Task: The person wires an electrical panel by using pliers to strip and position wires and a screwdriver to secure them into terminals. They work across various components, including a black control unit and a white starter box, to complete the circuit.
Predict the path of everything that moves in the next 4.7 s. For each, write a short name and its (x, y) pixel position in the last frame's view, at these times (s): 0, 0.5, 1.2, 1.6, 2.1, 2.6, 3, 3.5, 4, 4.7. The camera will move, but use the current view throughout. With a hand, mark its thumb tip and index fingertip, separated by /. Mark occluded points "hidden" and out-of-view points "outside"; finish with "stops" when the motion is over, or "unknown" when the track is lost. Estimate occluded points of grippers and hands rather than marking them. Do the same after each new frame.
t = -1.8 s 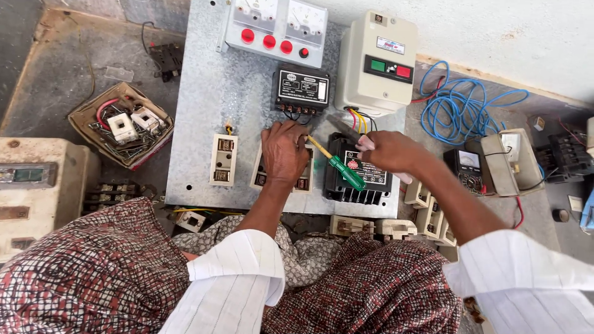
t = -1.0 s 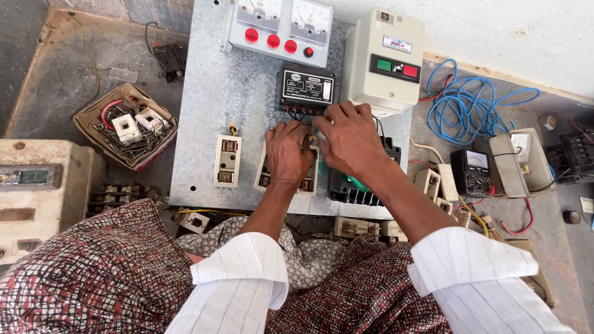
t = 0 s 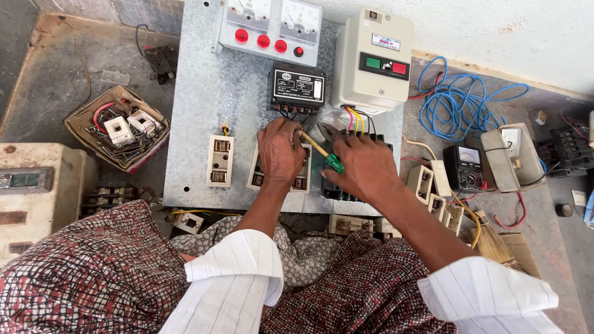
green-handled screwdriver: (329, 158) (356, 134) (391, 116) (385, 112) (379, 108) (373, 109) (372, 110) (360, 106) (373, 106) (377, 111)
left hand: (296, 134)/(299, 130) (294, 123)/(294, 122) (294, 126)/(293, 126) (295, 124)/(293, 125) (295, 124)/(294, 124) stops
right hand: (327, 174)/(336, 142) (350, 138)/(360, 131) (373, 100)/(389, 93) (369, 92)/(386, 81) (368, 90)/(384, 76) (356, 93)/(373, 79) (343, 88)/(360, 69) (338, 78)/(357, 69) (333, 80)/(356, 69) (328, 79)/(344, 61)

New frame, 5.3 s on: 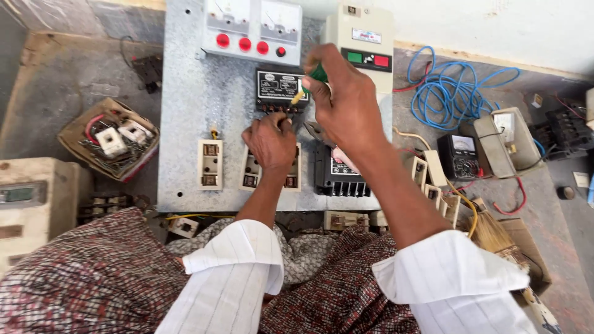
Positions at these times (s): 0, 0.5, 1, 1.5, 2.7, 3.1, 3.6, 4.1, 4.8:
green-handled screwdriver: (306, 87) (304, 78) (304, 82) (304, 91) (310, 90) (304, 87) (290, 95) (289, 95) (293, 104)
left hand: (286, 123)/(285, 118) (287, 138)/(279, 95) (292, 143)/(284, 100) (291, 146)/(289, 101) (283, 145)/(278, 120) (290, 145)/(277, 119) (289, 139)/(275, 119) (282, 131)/(279, 120) (283, 125)/(278, 122)
right hand: (307, 79)/(314, 59) (302, 64)/(311, 47) (299, 65)/(310, 48) (312, 40)/(313, 78) (342, 34)/(331, 72) (320, 41)/(318, 78) (305, 44)/(308, 85) (284, 78)/(297, 72) (298, 100)/(305, 87)

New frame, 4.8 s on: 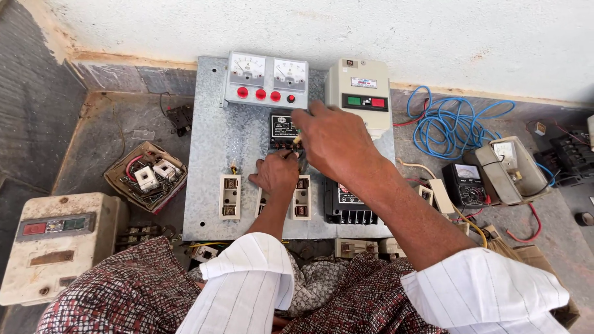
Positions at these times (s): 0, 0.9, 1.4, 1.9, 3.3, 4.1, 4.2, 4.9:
green-handled screwdriver: (298, 138) (313, 135) (323, 136) (344, 177) (325, 198) (317, 220) (317, 220) hidden
right hand: (302, 134)/(308, 123) (310, 142)/(321, 124) (327, 139)/(334, 130) (358, 177)/(359, 170) (330, 209)/(331, 195) (328, 188)/(327, 176) (323, 172)/(318, 160) (302, 153)/(308, 158)

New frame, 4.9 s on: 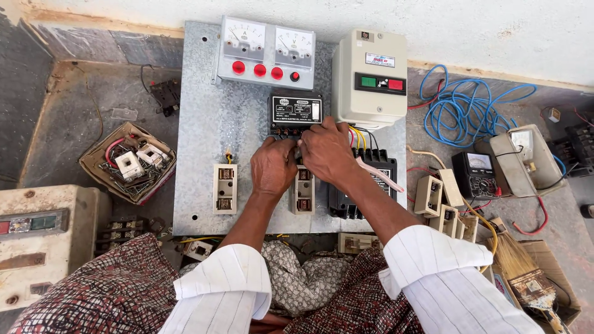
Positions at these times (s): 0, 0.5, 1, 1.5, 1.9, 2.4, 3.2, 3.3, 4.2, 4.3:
pink-handled pliers: (367, 168) (367, 168) (367, 168) (367, 168) (367, 168) (367, 168) (364, 180) (374, 172) (341, 160) (341, 160)
right hand: (304, 143)/(310, 148) (305, 146)/(301, 142) (304, 133)/(309, 136) (302, 145)/(304, 143) (306, 147)/(305, 136) (303, 145)/(307, 147) (353, 181)/(353, 157) (361, 160)/(350, 154) (375, 157)/(369, 137) (375, 156)/(371, 139)

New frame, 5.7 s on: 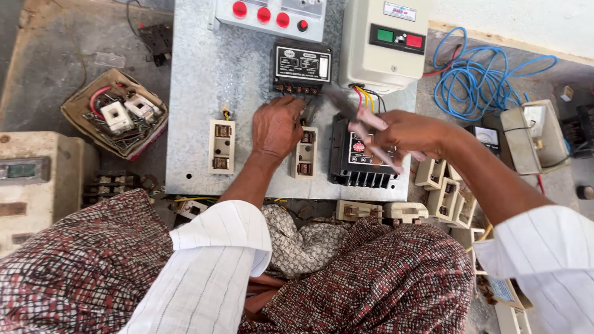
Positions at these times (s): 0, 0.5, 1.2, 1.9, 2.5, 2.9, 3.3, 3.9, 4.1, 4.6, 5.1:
green-handled screwdriver: hidden hidden hidden hidden hidden hidden (263, 205) (356, 155) (330, 133) (319, 139) (319, 139)
pink-handled pliers: (360, 121) (353, 118) (365, 120) (350, 132) (366, 125) (396, 133) stops
left hand: (293, 117)/(302, 105) (295, 120)/(302, 109) (296, 121)/(304, 109) (294, 118)/(301, 108) (292, 115)/(299, 106) (292, 116)/(301, 103) (295, 106)/(298, 96) (292, 102)/(296, 99) stops
right hand: (365, 144)/(362, 141) (384, 127)/(378, 101) (374, 144)/(374, 124) (358, 144)/(362, 149) (360, 145)/(378, 115) (281, 186)/(287, 184) (267, 185)/(269, 193) (356, 143)/(351, 120) (339, 139)/(343, 123) (328, 142)/(337, 124) (327, 141)/(336, 125)

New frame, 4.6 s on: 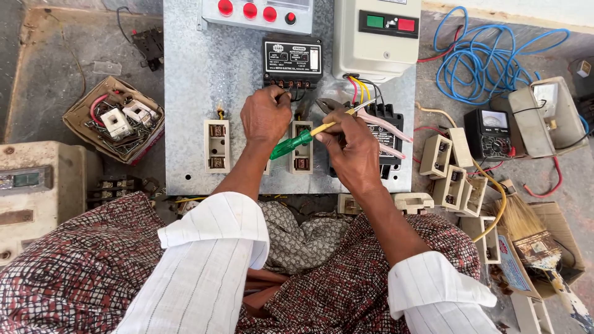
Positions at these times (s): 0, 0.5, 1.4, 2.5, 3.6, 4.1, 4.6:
green-handled screwdriver: (311, 134) (310, 134) (347, 121) (336, 124) (334, 125) (333, 128) (337, 102)
right hand: (320, 136)/(328, 118) (319, 136)/(327, 118) (333, 115)/(337, 106) (322, 123)/(328, 114) (321, 125)/(326, 116) (321, 128)/(327, 120) (330, 101)/(349, 83)

